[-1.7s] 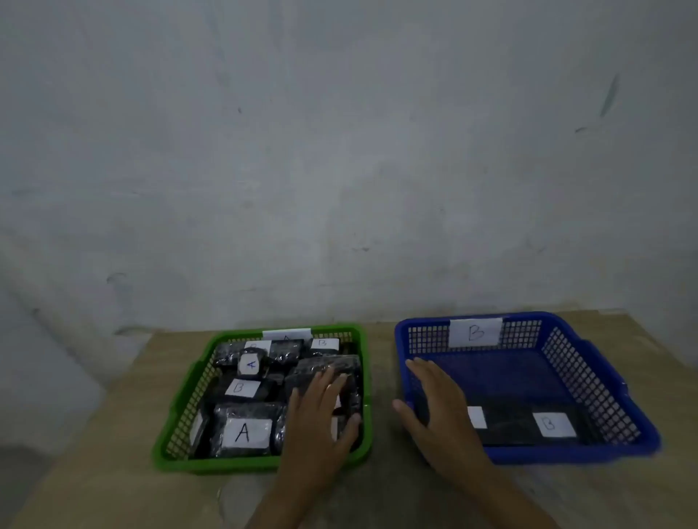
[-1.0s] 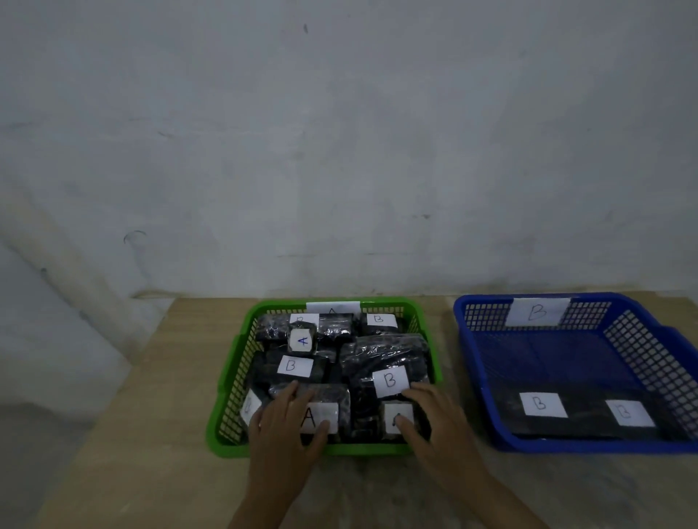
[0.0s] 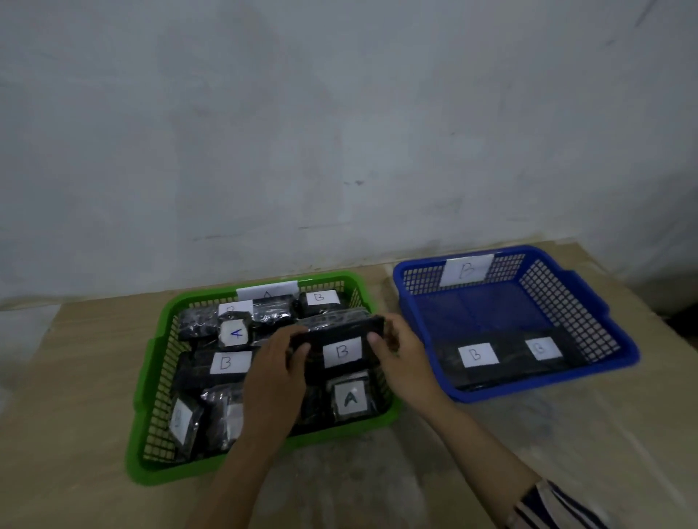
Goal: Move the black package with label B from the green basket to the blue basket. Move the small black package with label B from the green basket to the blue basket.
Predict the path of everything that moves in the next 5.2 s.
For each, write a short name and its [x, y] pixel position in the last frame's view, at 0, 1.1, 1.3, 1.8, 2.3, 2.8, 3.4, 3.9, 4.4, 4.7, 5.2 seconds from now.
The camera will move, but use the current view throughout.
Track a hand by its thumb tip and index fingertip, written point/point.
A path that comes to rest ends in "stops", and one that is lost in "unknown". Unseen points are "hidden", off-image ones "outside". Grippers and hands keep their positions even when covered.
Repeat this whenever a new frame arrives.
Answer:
black package labeled B: [341, 350] [546, 334] [551, 331] [543, 351] [550, 349] stops
long wrapped package labeled A: [334, 319] [334, 319] [334, 319] [334, 319] [334, 319] [334, 319] [333, 330] [331, 316] [347, 312] [362, 313] [377, 296]
small square package with green A: [351, 398] [351, 398] [351, 398] [351, 398] [351, 398] [351, 398] [351, 398] [351, 398] [351, 398] [351, 398] [304, 342]
left hand: [304, 340]/[304, 323] [531, 309]/[525, 302] [535, 308]/[530, 302] [535, 337]/[530, 321] [538, 316]/[533, 301] [399, 330]/[396, 319] [320, 350]/[311, 307] [304, 310]/[295, 291] [306, 328]/[301, 318] [371, 410]/[355, 368] [308, 330]/[300, 326]
right hand: [370, 330]/[367, 317] [607, 326]/[602, 306] [621, 325]/[604, 307] [613, 325]/[602, 308] [607, 324]/[600, 304] [455, 337]/[425, 315] [350, 344]/[341, 303] [357, 299]/[355, 293] [369, 306]/[370, 293] [386, 312]/[388, 297] [401, 298]/[405, 286]

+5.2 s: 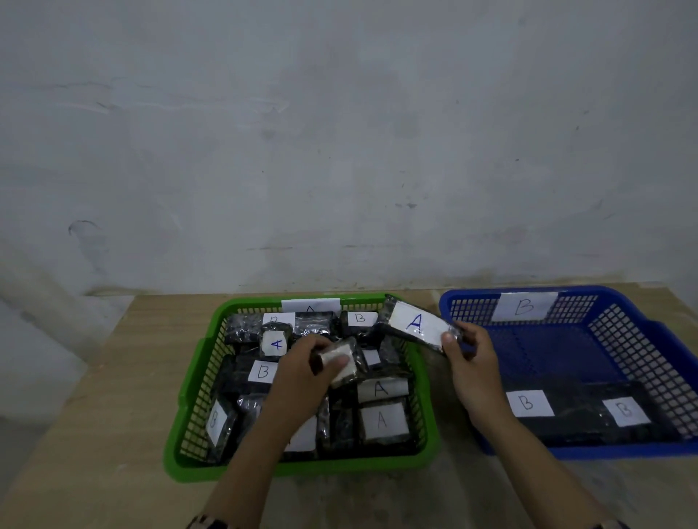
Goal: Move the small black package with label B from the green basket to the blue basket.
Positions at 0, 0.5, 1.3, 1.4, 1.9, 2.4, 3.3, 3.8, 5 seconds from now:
long wrapped package labeled A: [420, 325] [390, 328] [368, 427] stops
small square package with green A: [340, 363] [299, 338] [343, 370] [356, 382] [362, 388] stops
small black package labeled B: [362, 321] [362, 321] [362, 321] [362, 321] [362, 321] [360, 328] [517, 339] [596, 347] [589, 334]
left hand: [345, 352]/[338, 346] [297, 324]/[294, 318] [342, 355]/[347, 348] [355, 362]/[360, 354] [338, 354]/[341, 334] [338, 321]/[338, 312] [509, 332]/[509, 311] [600, 341]/[586, 328] [583, 318]/[565, 306]
right hand: [447, 331]/[452, 317] [419, 328]/[420, 313] [403, 384]/[401, 378] [417, 364]/[410, 364] [398, 342]/[393, 338] [356, 326]/[365, 312] [606, 359]/[604, 350] [657, 342]/[658, 316] [651, 328]/[637, 328]

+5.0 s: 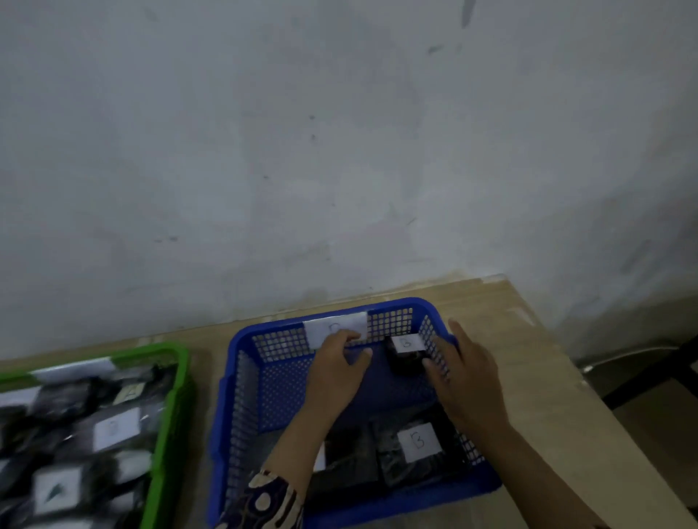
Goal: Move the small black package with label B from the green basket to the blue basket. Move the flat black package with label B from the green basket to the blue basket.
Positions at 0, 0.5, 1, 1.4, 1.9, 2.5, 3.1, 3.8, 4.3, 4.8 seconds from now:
flat black package labeled B: [116, 429] [116, 429] [112, 430] [128, 426] [91, 398] [226, 399] [324, 372] [302, 372] [292, 377] [295, 377]
left hand: [368, 346]/[359, 331] [172, 395]/[177, 375] [65, 421]/[70, 395] [75, 423]/[79, 396] [15, 387]/[8, 374] [172, 398]/[167, 379] [237, 382]/[225, 359] [247, 389]/[225, 358] [209, 401]/[220, 362] [57, 467]/[57, 430]
right hand: [427, 351]/[433, 346] [235, 406]/[267, 386] [127, 404]/[134, 386] [124, 407]/[143, 379] [117, 371]/[123, 353] [274, 383]/[276, 371] [353, 368]/[357, 346] [316, 360]/[326, 366] [277, 376]/[297, 357] [133, 432]/[152, 401]

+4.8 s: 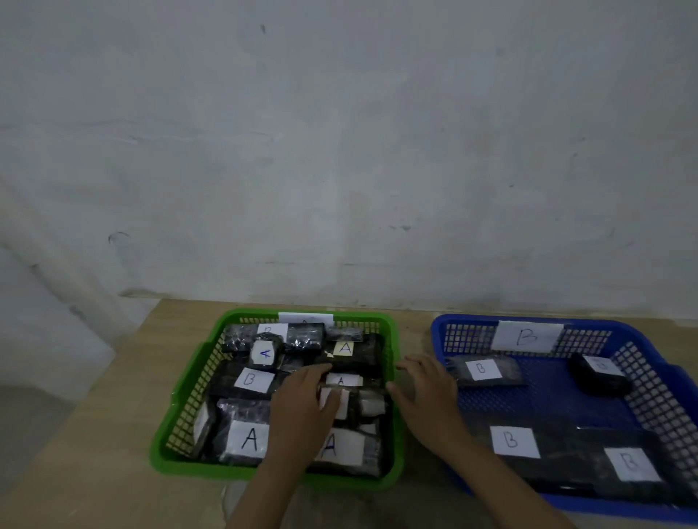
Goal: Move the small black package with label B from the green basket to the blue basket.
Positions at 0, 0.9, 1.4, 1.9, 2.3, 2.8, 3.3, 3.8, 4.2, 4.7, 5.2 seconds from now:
small square package with green A: [338, 404] [290, 353] [291, 344] [323, 343] [346, 377] [345, 374] [340, 375] stops
narrow wrapped package labeled A: [371, 405] [355, 406] [360, 343] [361, 340] [360, 348] stops
oblong black package labeled B: hidden hidden [342, 401] [342, 401] [342, 401] [342, 401] [342, 401] [341, 381] [364, 380] [489, 393] [498, 362]
left hand: [337, 385]/[329, 358] [281, 346]/[279, 340] [279, 338]/[278, 330] [312, 329]/[314, 322] [339, 360]/[339, 355] [329, 356]/[323, 348] [312, 354]/[312, 348] [320, 358]/[317, 352] [339, 367]/[340, 348] [449, 376]/[442, 356] [464, 350]/[449, 327]
right hand: [389, 375]/[393, 355] [375, 395]/[360, 373] [376, 336]/[372, 324] [373, 324]/[374, 320] [370, 330]/[370, 321] [365, 354]/[366, 357] [359, 383]/[358, 372] [375, 353]/[365, 351] [396, 371]/[395, 361] [534, 390]/[536, 371] [536, 356]/[539, 347]

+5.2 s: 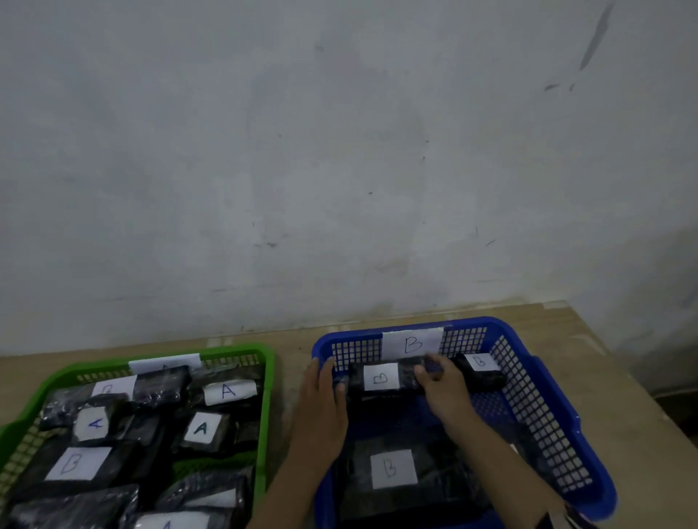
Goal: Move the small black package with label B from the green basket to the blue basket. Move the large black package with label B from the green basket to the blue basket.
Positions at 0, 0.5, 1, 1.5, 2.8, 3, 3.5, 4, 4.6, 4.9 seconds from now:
long wrapped package labeled A: [177, 521] [177, 521] [177, 521] [177, 521] [205, 404] stops
oblong black package labeled B: [384, 377] [363, 376] stops
small flat package labeled A: [213, 500] [213, 500] [213, 500] [213, 500] [213, 500] [213, 500] [201, 510] [228, 382] [215, 377] [218, 376]
left hand: [338, 377]/[326, 351] [342, 377]/[326, 349] [335, 373]/[332, 351] [187, 411]/[199, 387] [147, 432]/[154, 401] [158, 430]/[168, 396] [154, 429]/[166, 400] [154, 430]/[159, 401] [159, 429]/[171, 398] [157, 454]/[164, 439]
right hand: [416, 367]/[421, 355] [372, 399]/[381, 366] [369, 391]/[379, 365] [283, 410]/[288, 398] [197, 430]/[212, 373] [204, 435]/[220, 406] [186, 502]/[207, 473] [236, 371]/[235, 368] [203, 368]/[210, 367] [215, 390]/[221, 370]

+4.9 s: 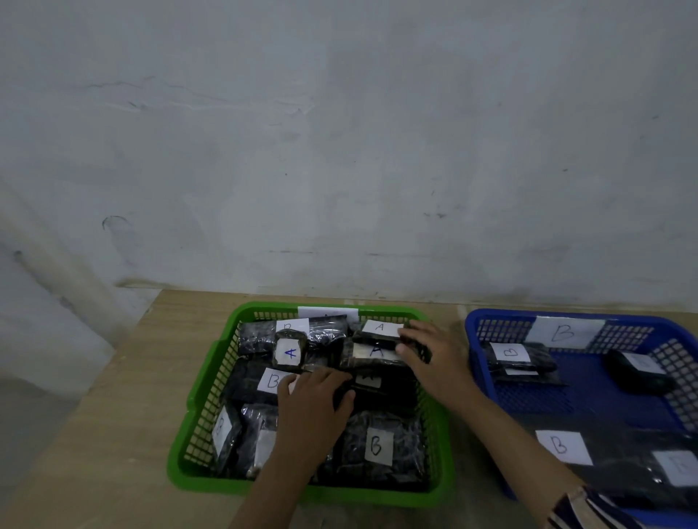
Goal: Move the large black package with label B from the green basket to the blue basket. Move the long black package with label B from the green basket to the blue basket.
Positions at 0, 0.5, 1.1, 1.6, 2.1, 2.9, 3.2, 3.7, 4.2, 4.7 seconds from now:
large black package labeled B: [380, 446] [380, 446] [378, 450] [384, 428] [417, 401] [644, 402] [671, 442] [656, 445] outside outside
left hand: [353, 386]/[352, 375] [362, 411]/[354, 392] [362, 407]/[356, 382] [372, 406]/[358, 365] [394, 375]/[399, 365] [587, 396]/[569, 369] [596, 439]/[581, 417] [595, 444]/[575, 416] [577, 408]/[567, 382] [343, 372]/[346, 355]
right hand: [395, 341]/[393, 325] [399, 417]/[396, 408] [388, 432]/[399, 408] [407, 395]/[403, 373] [461, 372]/[454, 354] outside outside outside [675, 440]/[661, 398] [397, 383]/[407, 344]

